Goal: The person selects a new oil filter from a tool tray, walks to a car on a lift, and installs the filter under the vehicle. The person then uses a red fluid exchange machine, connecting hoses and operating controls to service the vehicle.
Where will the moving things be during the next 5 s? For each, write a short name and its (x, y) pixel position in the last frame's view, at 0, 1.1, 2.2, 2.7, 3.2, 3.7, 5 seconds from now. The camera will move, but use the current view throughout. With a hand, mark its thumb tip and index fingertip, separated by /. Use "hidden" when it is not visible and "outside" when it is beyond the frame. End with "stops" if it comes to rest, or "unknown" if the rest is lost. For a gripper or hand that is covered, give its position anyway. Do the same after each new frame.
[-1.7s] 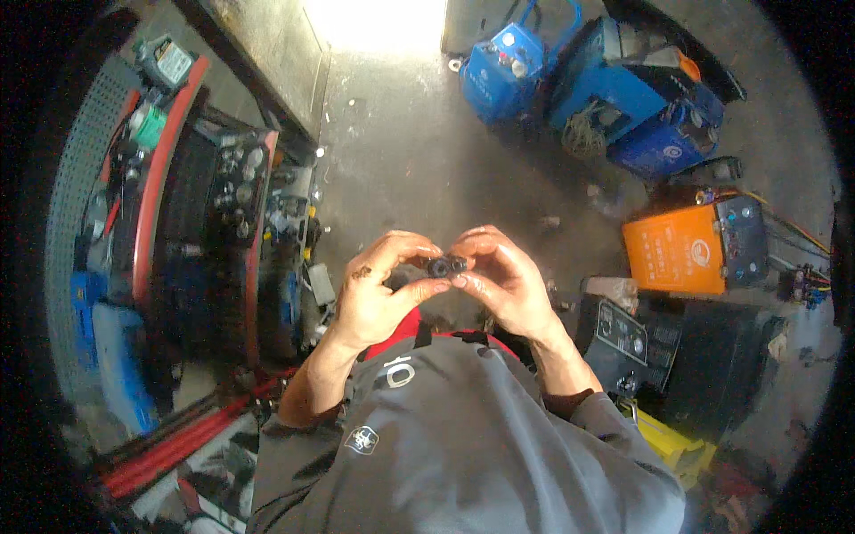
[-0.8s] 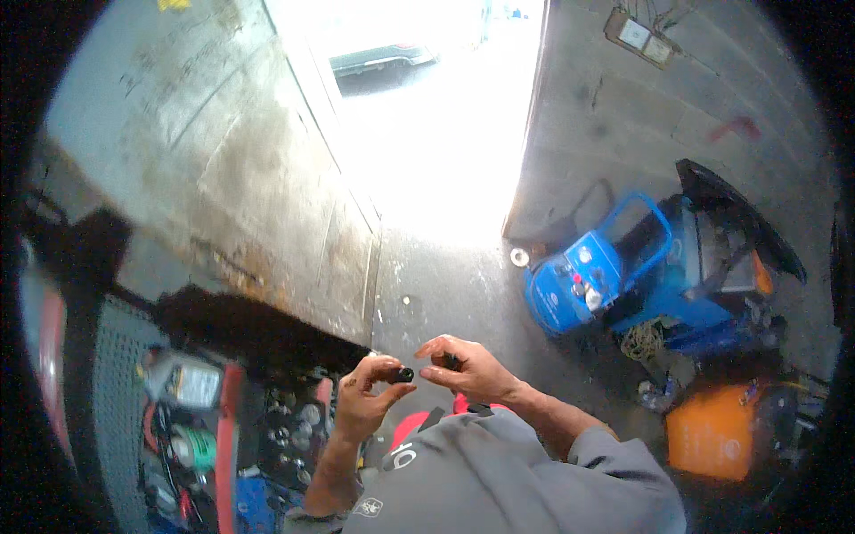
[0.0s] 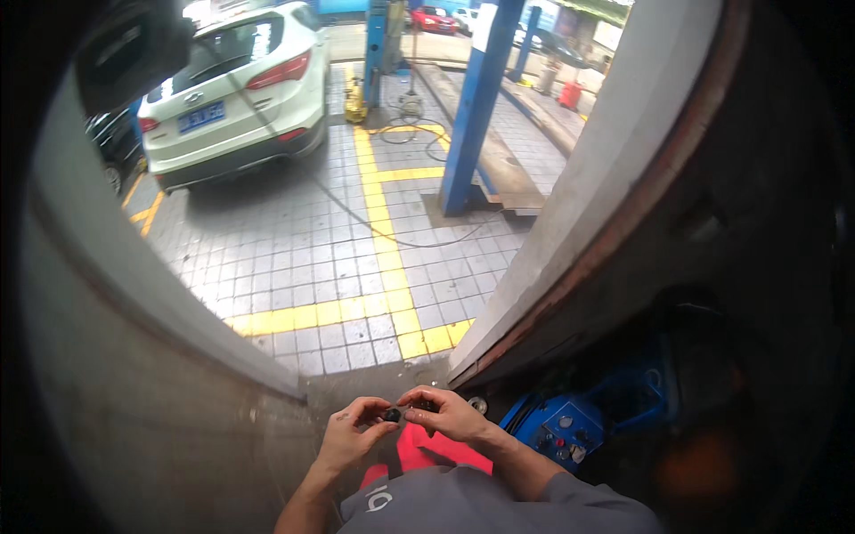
short black socket: (391, 415) (377, 149) (307, 140) (312, 195) (234, 223) hidden hidden
dark metal adapter fitting: (426, 406) (438, 113) (350, 117) (288, 101) (218, 109) (153, 139) (63, 196)
left hand: (391, 427)/(384, 406) (379, 149)/(377, 150) (310, 139)/(306, 143) (314, 190)/(313, 198) (235, 218)/(236, 224) (169, 239)/(168, 245) (79, 284)/(79, 286)
right hand: (405, 412)/(398, 404) (436, 112)/(432, 113) (348, 117)/(346, 120) (291, 100)/(284, 104) (220, 108)/(216, 109) (154, 140)/(153, 140) (62, 198)/(62, 197)

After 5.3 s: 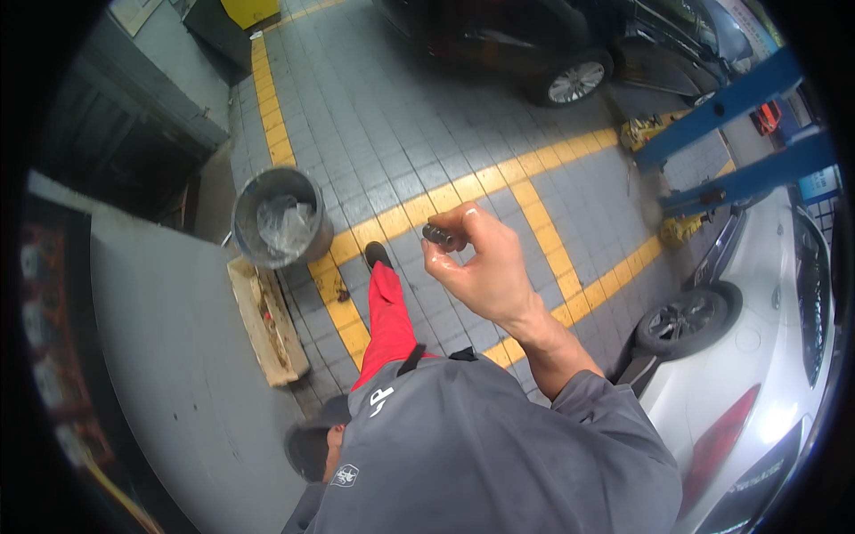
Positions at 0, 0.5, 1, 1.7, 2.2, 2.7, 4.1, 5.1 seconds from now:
dark metal adapter fitting: (438, 236) outside outside outside outside outside outside outside
left hand: (346, 423)/(344, 424) (268, 160)/(264, 161) (267, 140)/(261, 140) (256, 12)/(255, 13) (272, 3)/(272, 2) outside outside outside
right hand: (433, 246)/(439, 226) outside outside outside outside outside outside outside

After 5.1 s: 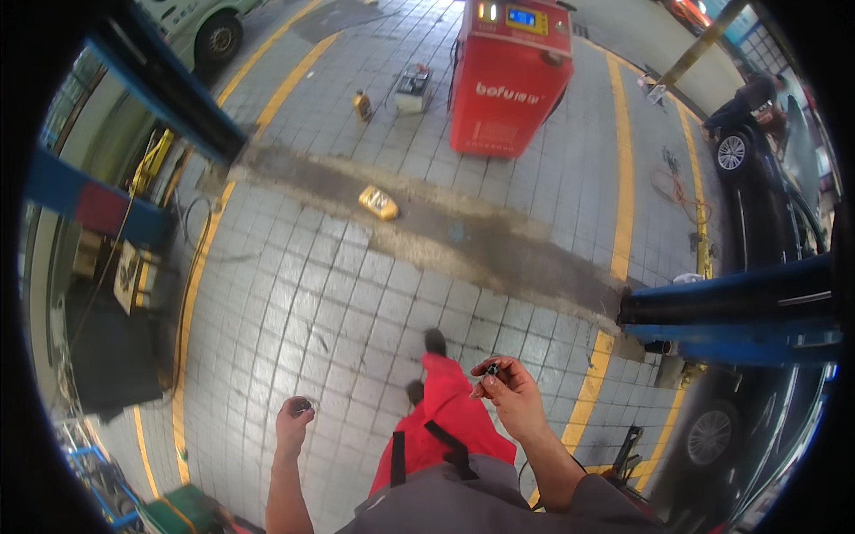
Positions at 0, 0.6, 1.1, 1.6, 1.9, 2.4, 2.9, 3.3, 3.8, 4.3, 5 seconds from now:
short black socket: (303, 406) (231, 279) (233, 76) (269, 63) (291, 34) outside outside outside outside outside outside
dark metal adapter fitting: (492, 370) (364, 65) (357, 43) outside outside outside outside hidden hidden hidden hidden
left hand: (312, 415)/(307, 403) (237, 281)/(238, 279) (234, 81)/(237, 77) (268, 64)/(271, 64) (289, 35)/(292, 36) outside outside outside outside outside outside
right hand: (487, 379)/(488, 369) (361, 68)/(364, 66) (350, 42)/(356, 43) outside outside outside outside outside outside outside outside

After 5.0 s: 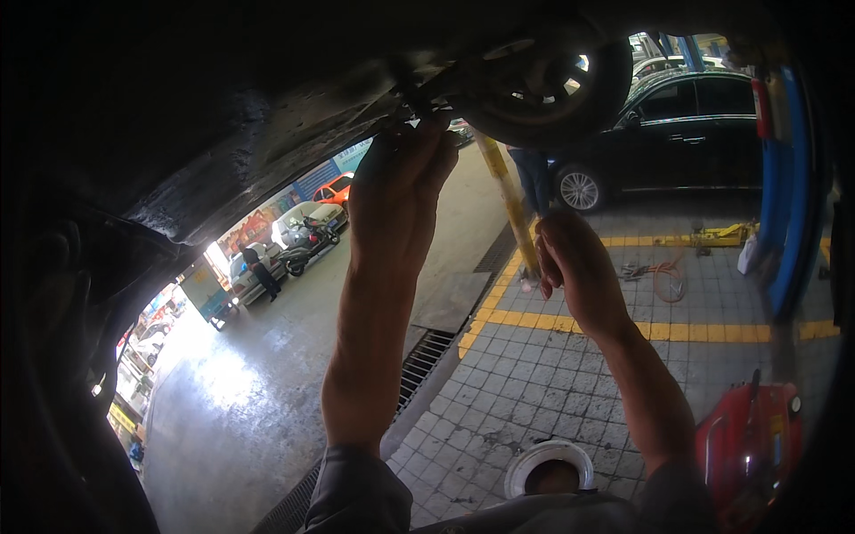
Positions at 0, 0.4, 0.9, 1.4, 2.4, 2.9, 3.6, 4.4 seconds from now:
short black socket: (417, 105) (413, 125) (398, 147) (397, 151) (392, 143) (382, 142) (372, 154) (376, 150)
left hand: (422, 134)/(427, 113) (424, 149)/(424, 140) (404, 170)/(401, 154) (402, 178)/(401, 164) (415, 185)/(405, 165) (393, 170)/(392, 154) (372, 180)/(366, 146) (380, 181)/(374, 147)
right hand: (547, 228)/(537, 239) (491, 147)/(486, 156) (429, 102)/(421, 102) (426, 110)/(412, 110) (404, 96)/(388, 97) (415, 99)/(406, 102) (419, 104)/(404, 109) (407, 100)/(397, 102)

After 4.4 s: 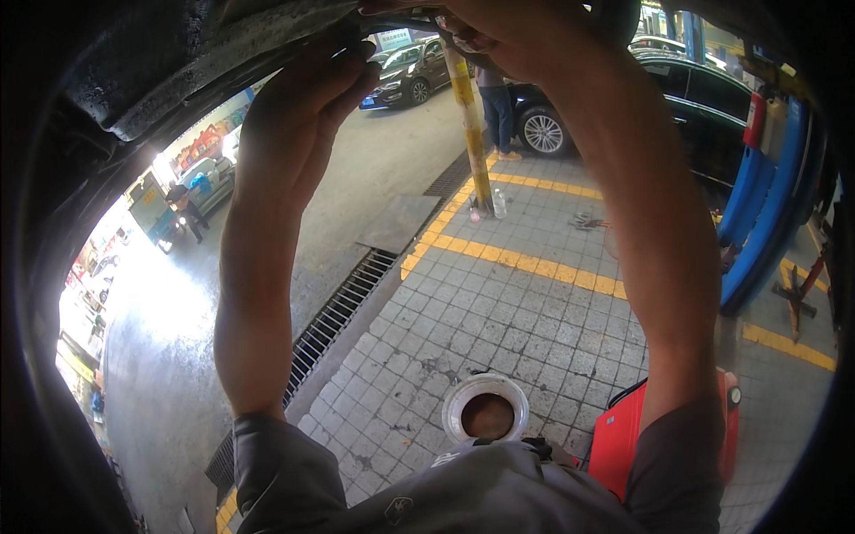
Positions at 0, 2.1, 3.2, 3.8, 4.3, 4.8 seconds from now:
left hand: (348, 66)/(348, 31) (381, 59)/(395, 39) (376, 31)/(380, 12) (380, 20)/(386, 3) (377, 29)/(380, 1) (422, 8)/outside

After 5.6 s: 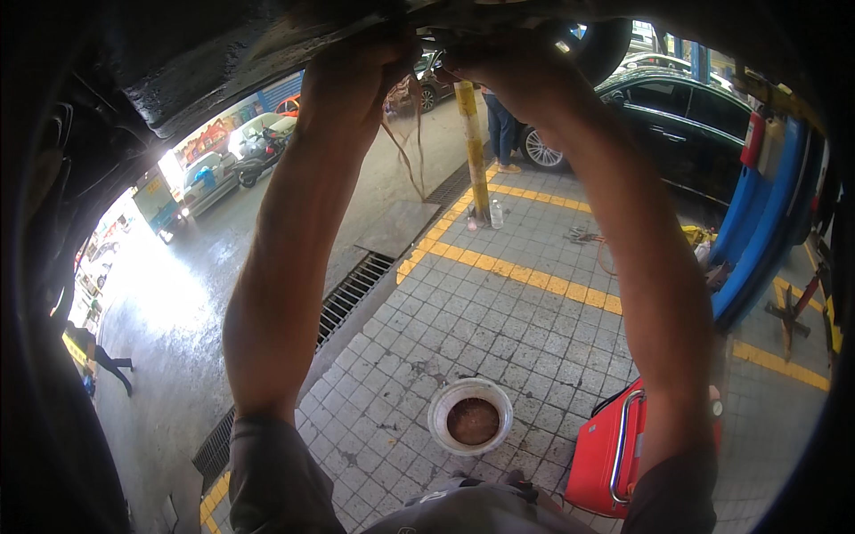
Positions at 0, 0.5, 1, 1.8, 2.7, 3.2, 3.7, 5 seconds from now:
dark metal adapter fitting: (444, 73) (441, 106) hidden hidden hidden hidden hidden hidden
left hand: (391, 36)/(394, 25) (382, 54)/(394, 35) (397, 54)/(410, 38) (358, 51)/(371, 39) (384, 20)/(384, 47) unknown
right hand: (444, 71)/(455, 67) (451, 109)/(457, 106) (447, 91)/(464, 81) (402, 27)/(400, 20) (412, 17)/(422, 16) (437, 124)/(439, 121) (468, 221)/(463, 219) (417, 37)/(407, 25)

